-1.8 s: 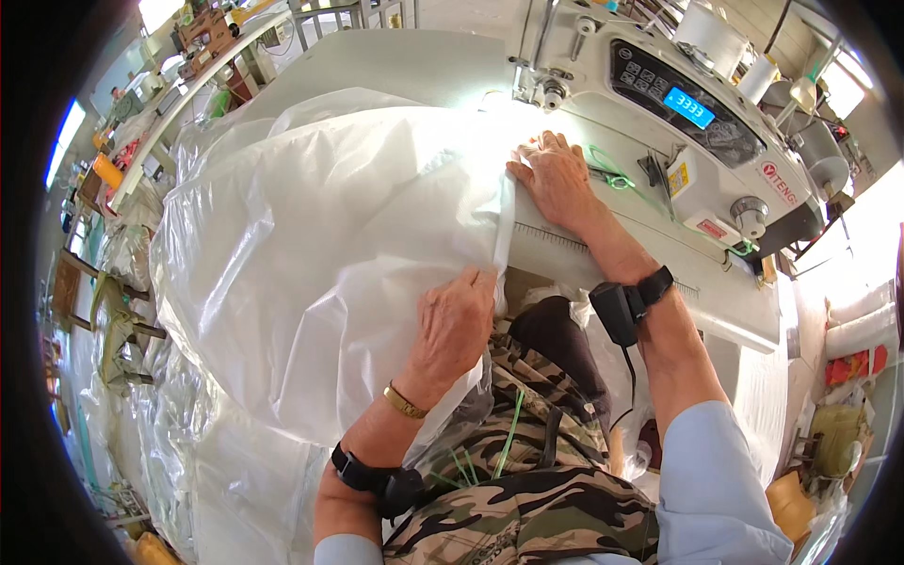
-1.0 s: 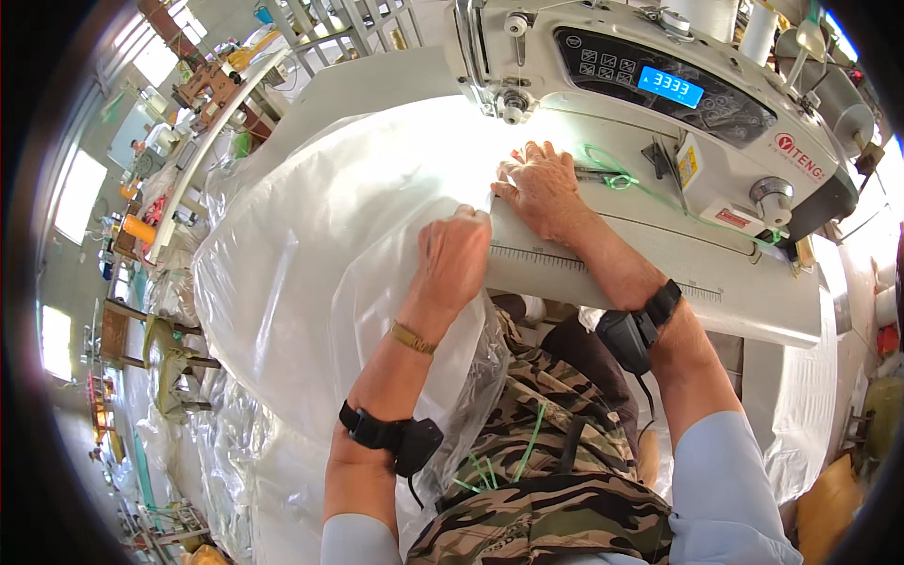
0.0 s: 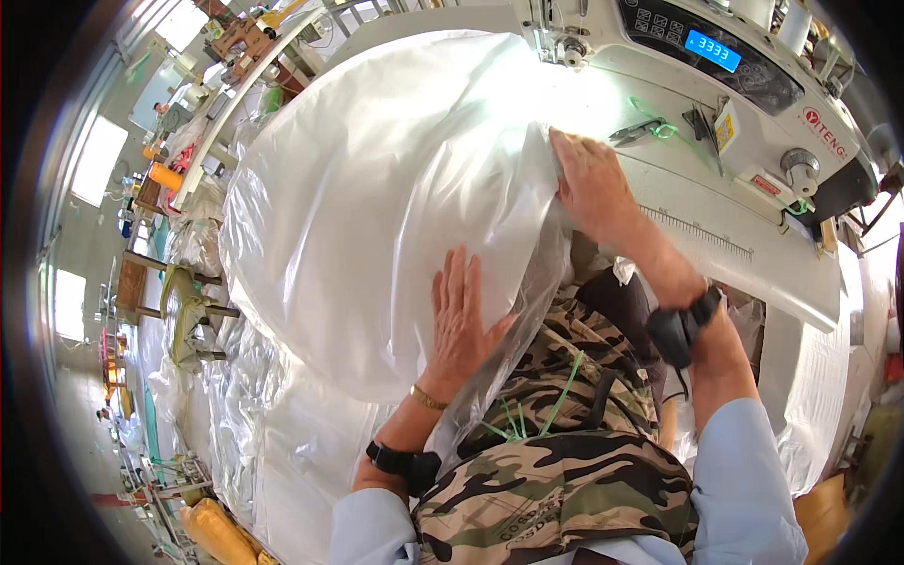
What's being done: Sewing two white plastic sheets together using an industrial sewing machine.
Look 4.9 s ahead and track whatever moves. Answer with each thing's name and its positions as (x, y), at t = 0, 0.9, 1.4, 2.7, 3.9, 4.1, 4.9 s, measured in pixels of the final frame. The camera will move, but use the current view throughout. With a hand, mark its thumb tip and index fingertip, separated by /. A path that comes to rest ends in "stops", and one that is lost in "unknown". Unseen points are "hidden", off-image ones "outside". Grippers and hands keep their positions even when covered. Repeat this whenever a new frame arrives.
white translucent plastic sheets: (395, 219) (379, 219) (387, 224) (417, 240) (414, 245) (422, 250) (420, 258)
left hand: (509, 313)/(476, 258) (273, 300)/(270, 322) (297, 287)/(284, 311) (283, 278)/(280, 304) (351, 355)/(339, 331) (440, 375)/(423, 351) (455, 365)/(454, 365)
right hand: (551, 182)/(551, 144) (427, 369)/(425, 353) (546, 245)/(530, 249) (648, 309)/(617, 311) (392, 408)/(404, 415) (400, 429)/(405, 420) (510, 354)/(499, 340)

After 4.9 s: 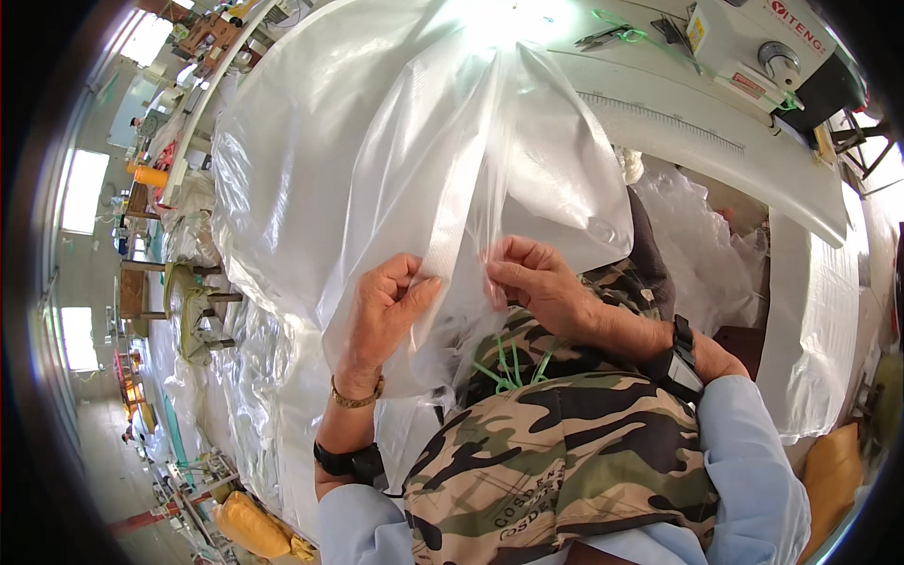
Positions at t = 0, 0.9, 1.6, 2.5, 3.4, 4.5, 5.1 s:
white translucent plastic sheets: (388, 177) (391, 183) (395, 185) (387, 175) (389, 168) (366, 185) (358, 92)
left hand: (436, 281)/(436, 283) (457, 290)/(460, 264) (467, 295)/(471, 275) (446, 277)/(447, 279) (444, 250)/(439, 263) (476, 240)/(479, 256) (388, 214)/(378, 213)
right hand: (493, 264)/(482, 255) (472, 256)/(469, 262) (469, 286)/(466, 281) (463, 296)/(472, 290) (613, 217)/(621, 213) (490, 306)/(489, 291) (294, 256)/(284, 237)

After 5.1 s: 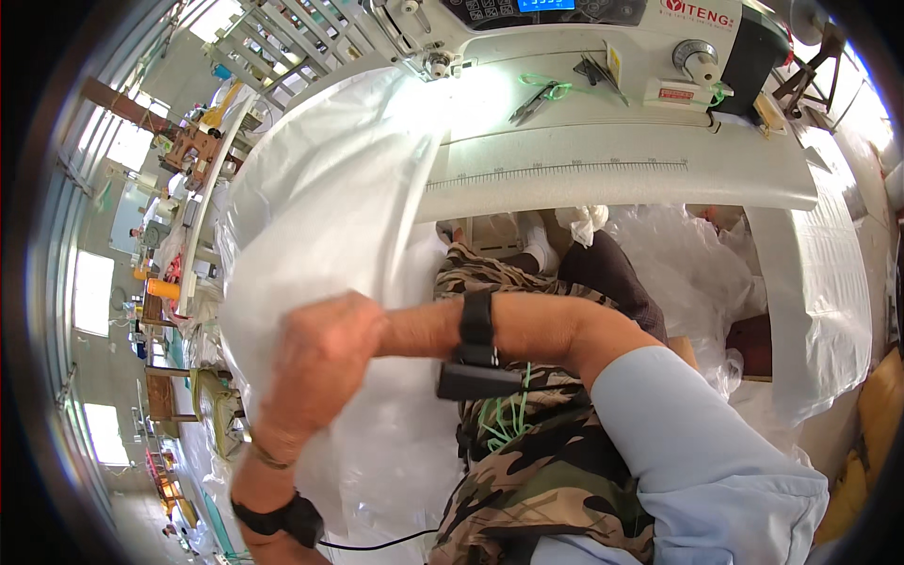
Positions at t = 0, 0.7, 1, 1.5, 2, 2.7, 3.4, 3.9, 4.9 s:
white translucent plastic sheets: (332, 219) (339, 281) (340, 288) (340, 276) (349, 276) (347, 246) (331, 210) (326, 205) (346, 248)
left hand: (376, 325)/(368, 326) (442, 344)/(440, 340) (434, 349)/(420, 326) (428, 323)/(423, 326) (417, 332)/(414, 316) (491, 322)/(482, 322) (446, 246)/(440, 251) (441, 180)/(433, 190) (366, 218)/(348, 193)
right hand: (312, 362)/(300, 347) (439, 211)/(434, 203) (446, 210)/(440, 205) (453, 219)/(452, 209) (448, 187)/(449, 171) (446, 162)/(454, 134) (436, 182)/(446, 128) (456, 164)/(445, 135) (476, 232)/(457, 214)

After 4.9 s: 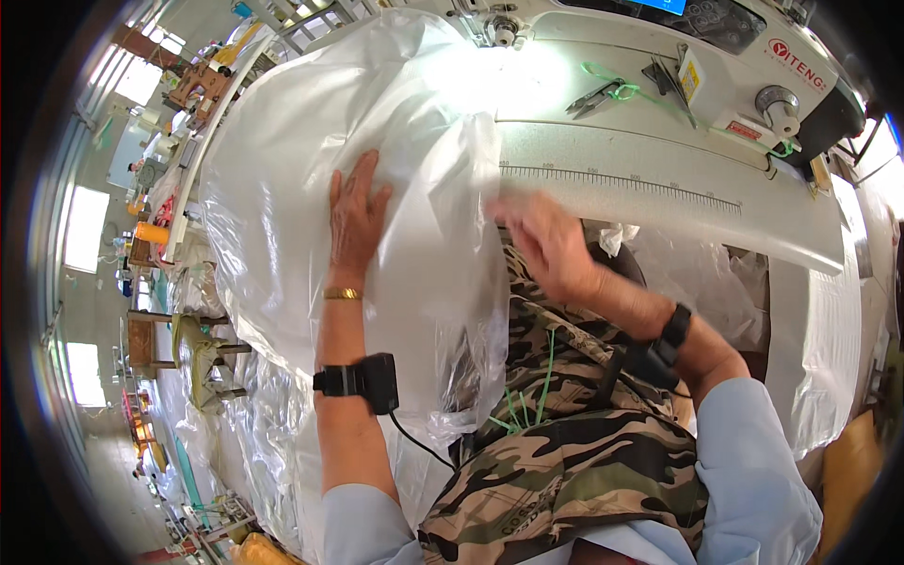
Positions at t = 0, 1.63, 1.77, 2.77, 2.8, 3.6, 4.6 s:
white translucent plastic sheets: (360, 219) (420, 223) (414, 222) (411, 245) (411, 246) (405, 276) (422, 237)
left hand: (386, 185)/(370, 153) (387, 181)/(364, 143) (387, 188)/(356, 152) (403, 307)/(432, 285) (400, 307)/(428, 286) (447, 358)/(435, 342) (461, 363)/(472, 361)
right hand: (515, 226)/(499, 204) (636, 275)/(642, 275) (646, 252)/(657, 254) (533, 360)/(522, 361) (534, 361)/(521, 364) (541, 382)/(523, 385) (472, 434)/(481, 425)

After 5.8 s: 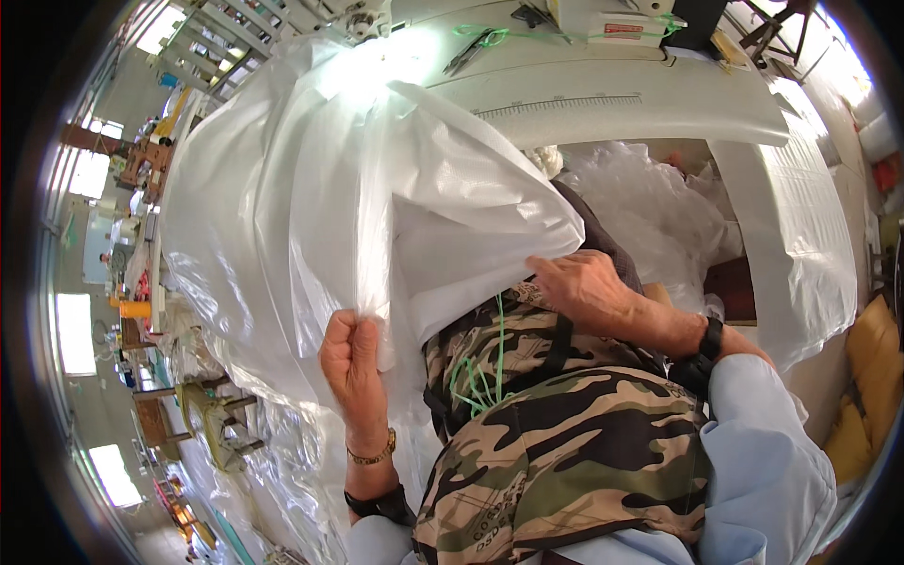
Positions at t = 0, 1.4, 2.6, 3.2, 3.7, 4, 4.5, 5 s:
white translucent plastic sheets: (339, 212) (293, 253) (294, 191) (280, 218) (298, 276) (296, 291) (290, 312) (289, 320)
left hand: (364, 319)/(371, 338) (389, 312)/(394, 327) (196, 282)/(207, 274) (358, 340)/(362, 329) (387, 335)/(387, 334) (387, 354)/(377, 354) (406, 344)/(374, 328) (460, 382)/(453, 354)
right hand: (545, 284)/(536, 264) (433, 384)/(445, 365) (328, 325)/(315, 262) (376, 370)/(358, 353) (399, 308)/(386, 310) (393, 318)/(385, 317) (325, 325)/(321, 318) (348, 323)/(355, 307)

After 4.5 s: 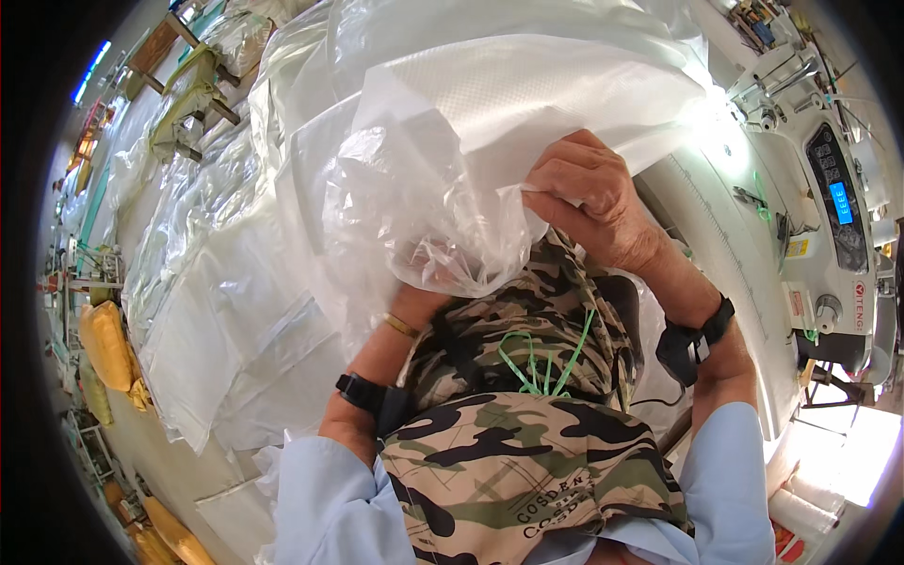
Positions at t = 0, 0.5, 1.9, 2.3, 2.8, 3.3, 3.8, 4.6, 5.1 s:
white translucent plastic sheets: (459, 127) (471, 139) (465, 143) (461, 152) (474, 153) (475, 152) (474, 151) (468, 154) (527, 121)
left hand: (474, 261)/(470, 220) (487, 341)/(507, 316) (448, 247)/(456, 225) (468, 261)/(469, 228) (480, 265)/(476, 230) (512, 266)/(534, 219) (533, 276)/(539, 249) (549, 265)/(547, 259) (537, 266)/(566, 234)
right hand: (529, 203)/(536, 196) (522, 218)/(542, 216) (529, 220)/(551, 221) (529, 227)/(543, 226) (533, 259)/(547, 249) (535, 268)/(549, 254) (551, 231)/(566, 227) (566, 261)/(579, 245) (565, 236)/(592, 227)

